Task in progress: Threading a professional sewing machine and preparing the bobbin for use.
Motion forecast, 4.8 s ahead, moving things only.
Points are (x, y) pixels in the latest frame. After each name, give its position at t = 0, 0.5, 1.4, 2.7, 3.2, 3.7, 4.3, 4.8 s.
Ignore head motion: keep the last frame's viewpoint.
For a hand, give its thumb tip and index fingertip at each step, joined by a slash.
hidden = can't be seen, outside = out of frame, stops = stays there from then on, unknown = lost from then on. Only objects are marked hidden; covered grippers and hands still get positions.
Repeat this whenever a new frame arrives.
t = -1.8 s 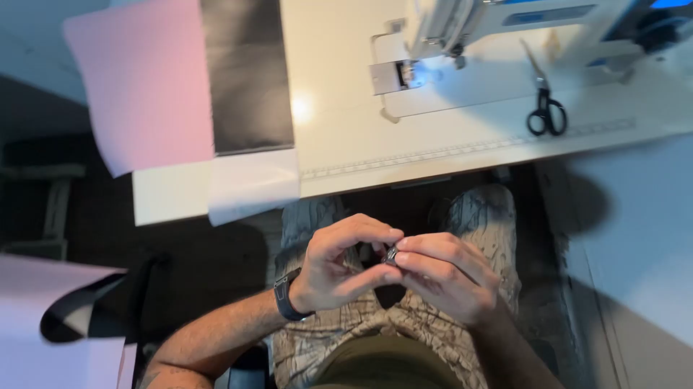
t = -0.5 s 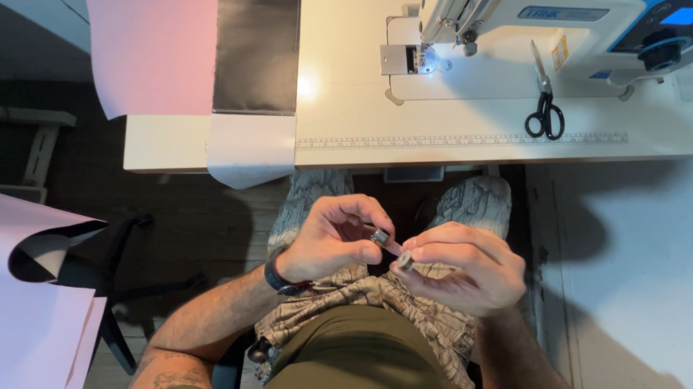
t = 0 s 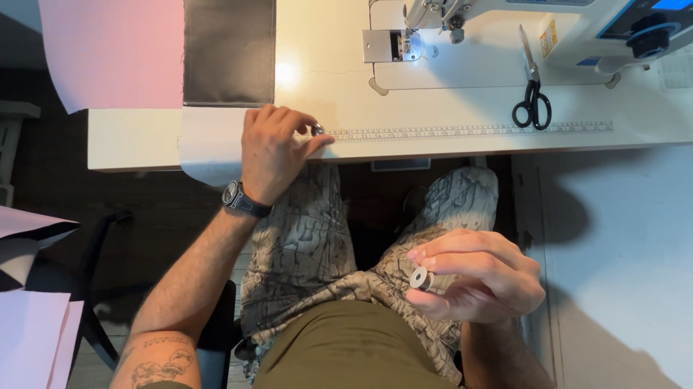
metal bobbin case: (317, 131) hidden hidden (322, 94) stops
small metal bobbin: (420, 279) (566, 163) hidden outside stops
left hand: (333, 140)/(313, 126) (324, 136)/(313, 111) (327, 143)/(311, 120) (386, 86)/(380, 94) (374, 75)/(374, 71) (370, 107)/(366, 105) (381, 131)/(374, 135) (407, 65)/(392, 55)
right hand: (408, 288)/(431, 266) (546, 173)/(610, 149) outside (450, 98)/(447, 92) (408, 69)/(414, 67) (407, 79)/(405, 87) (399, 92)/(390, 104) (432, 74)/(431, 81)

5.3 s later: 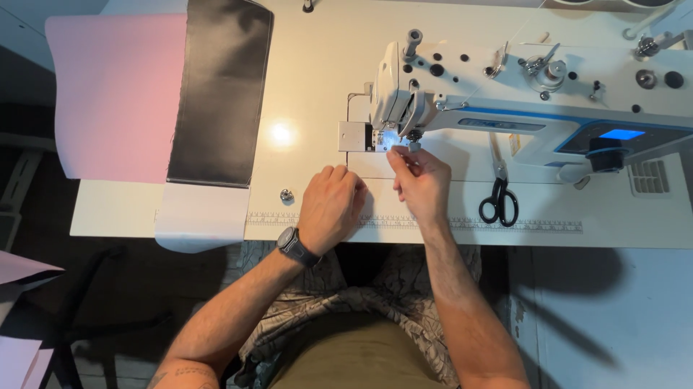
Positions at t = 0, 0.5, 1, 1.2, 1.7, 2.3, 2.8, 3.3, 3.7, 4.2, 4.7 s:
thin pink thread: hidden hidden hidden hidden hidden (364, 241) (375, 181) hidden hidden hidden (480, 269)
left hand: (363, 192)/(356, 192) (355, 206)/(347, 206) (324, 199)/(320, 196) (315, 191)/(310, 187) (365, 164)/(369, 155) (350, 183)/(366, 187) (331, 199)/(339, 201) (289, 194)/(298, 198) (292, 192)/(299, 196) (295, 185)/(292, 180) (440, 230)/(441, 220)
right hand: (392, 153)/(396, 152) (376, 139)/(383, 136) (380, 138)/(382, 140) (384, 137)/(384, 138) (362, 191)/(363, 189) (370, 275)/(366, 270) (409, 172)/(409, 161) (408, 123)/(412, 143) (405, 126)/(409, 133) (451, 164)/(457, 173) (501, 321)/(515, 313)

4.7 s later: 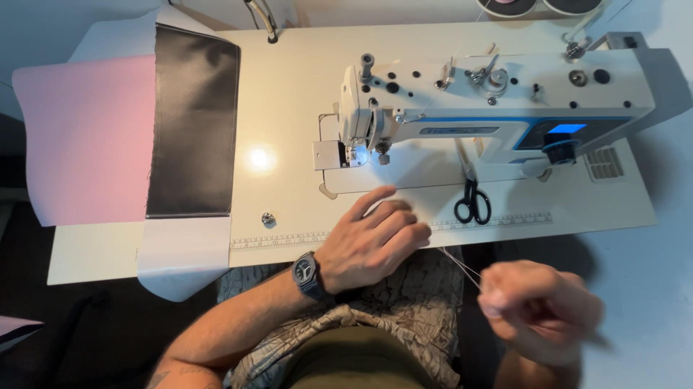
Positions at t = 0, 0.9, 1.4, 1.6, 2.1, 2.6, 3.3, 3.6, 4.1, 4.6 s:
thin pink thread: (460, 266) (477, 87) (504, 101) (478, 95) (471, 97) (469, 96) (469, 99) (470, 99) (467, 101) hidden
left hand: (421, 233)/(420, 224) (467, 124)/(466, 102) (462, 124)/(459, 101) (463, 129)/(460, 104) (463, 128)/(461, 103) (459, 129)/(457, 102) (449, 138)/(458, 104) (446, 142)/(457, 104) (450, 140)/(456, 104) (453, 137)/(457, 105)
right hand: (483, 312)/(494, 301) (506, 37)/(528, 32) (553, 111)/(557, 109) (520, 125)/(520, 122) (504, 41)/(506, 29) (513, 82)/(519, 81) (507, 96)/(511, 97) (499, 35)/(500, 25) (503, 55)/(499, 57) (528, 69)/(536, 85)

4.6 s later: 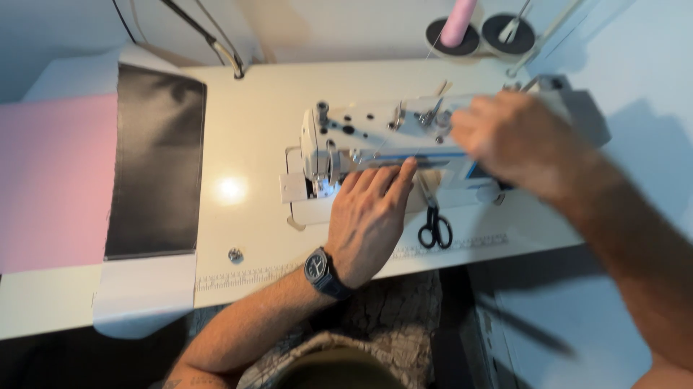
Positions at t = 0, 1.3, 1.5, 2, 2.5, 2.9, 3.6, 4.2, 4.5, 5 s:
thin pink thread: hidden hidden hidden (417, 173) (416, 177) (416, 178) (415, 180) (413, 202) (441, 217) (447, 242)
left hand: (407, 185)/(409, 156) (405, 198)/(407, 166) (400, 191)/(409, 168) (388, 203)/(394, 207) (382, 219)/(389, 229) (369, 218)/(377, 231) (398, 223)/(393, 233) (372, 274)/(373, 232) (377, 262)/(389, 252) (432, 326)/(442, 305)
right hand: (474, 121)/(481, 135) (445, 168)/(433, 107) (441, 167)/(440, 118) (496, 218)/(500, 220) (420, 204)/(438, 193) (400, 207)/(397, 196) (368, 216)/(360, 210) (389, 245)/(379, 240) (429, 257)/(415, 254) (457, 276)/(436, 279)

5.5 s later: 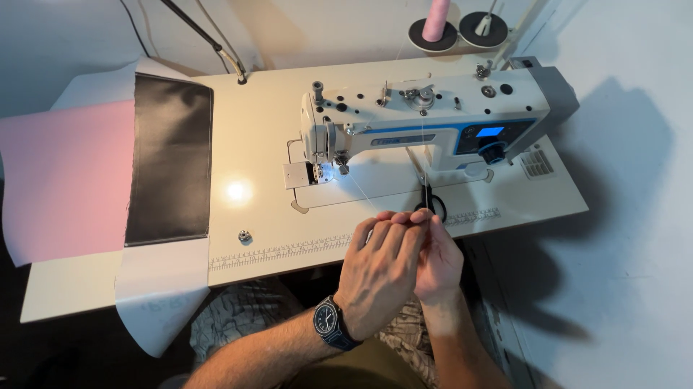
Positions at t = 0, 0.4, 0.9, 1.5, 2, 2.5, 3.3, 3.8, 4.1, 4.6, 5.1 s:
thin pink thread: (426, 176) (421, 174) (419, 171) (418, 155) (404, 153) (414, 155) hidden hidden hidden hidden hidden
left hand: (417, 246)/(421, 219) (415, 233)/(410, 224) (407, 225)/(410, 214) (406, 203)/(412, 184) (368, 196)/(365, 172) (366, 195)/(382, 179) (411, 192)/(421, 188) (403, 192)/(414, 176) (382, 251)/(377, 243) (337, 280)/(328, 271) (310, 282)/(298, 274)
right hand: (435, 220)/(414, 222) (423, 213)/(407, 219) (420, 216)/(406, 199) (380, 205)/(366, 193) (385, 193)/(375, 191) (402, 186)/(392, 184) (422, 189)/(402, 175) (436, 187)/(408, 174) (448, 161)/(420, 136) (439, 158)/(426, 146) (460, 197)/(450, 197)

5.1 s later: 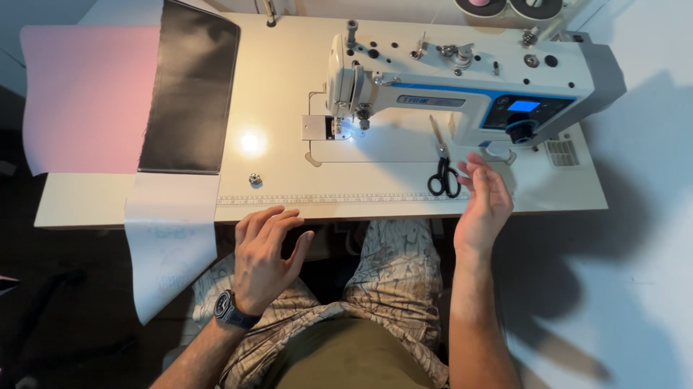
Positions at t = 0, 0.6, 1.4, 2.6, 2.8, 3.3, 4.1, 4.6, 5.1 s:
black-handled scissors: (444, 163) (444, 163) (444, 163) (438, 154) (431, 158) (412, 121) (403, 135) (422, 182) (428, 147)
left hand: (312, 231)/(301, 221) (314, 230)/(304, 221) (293, 217)/(285, 208) (342, 156)/(341, 153) (357, 144)/(355, 138) (351, 141)/(352, 139) (351, 143)/(353, 138) (348, 143)/(348, 136) (339, 155)/(339, 141)
right hand: (479, 169)/(467, 168) (497, 167)/(464, 181) (495, 167)/(462, 181) (426, 171)/(445, 159) (430, 185)/(439, 168) (406, 151)/(410, 137) (391, 147)/(397, 136) (416, 194)/(418, 179) (452, 131)/(452, 119)

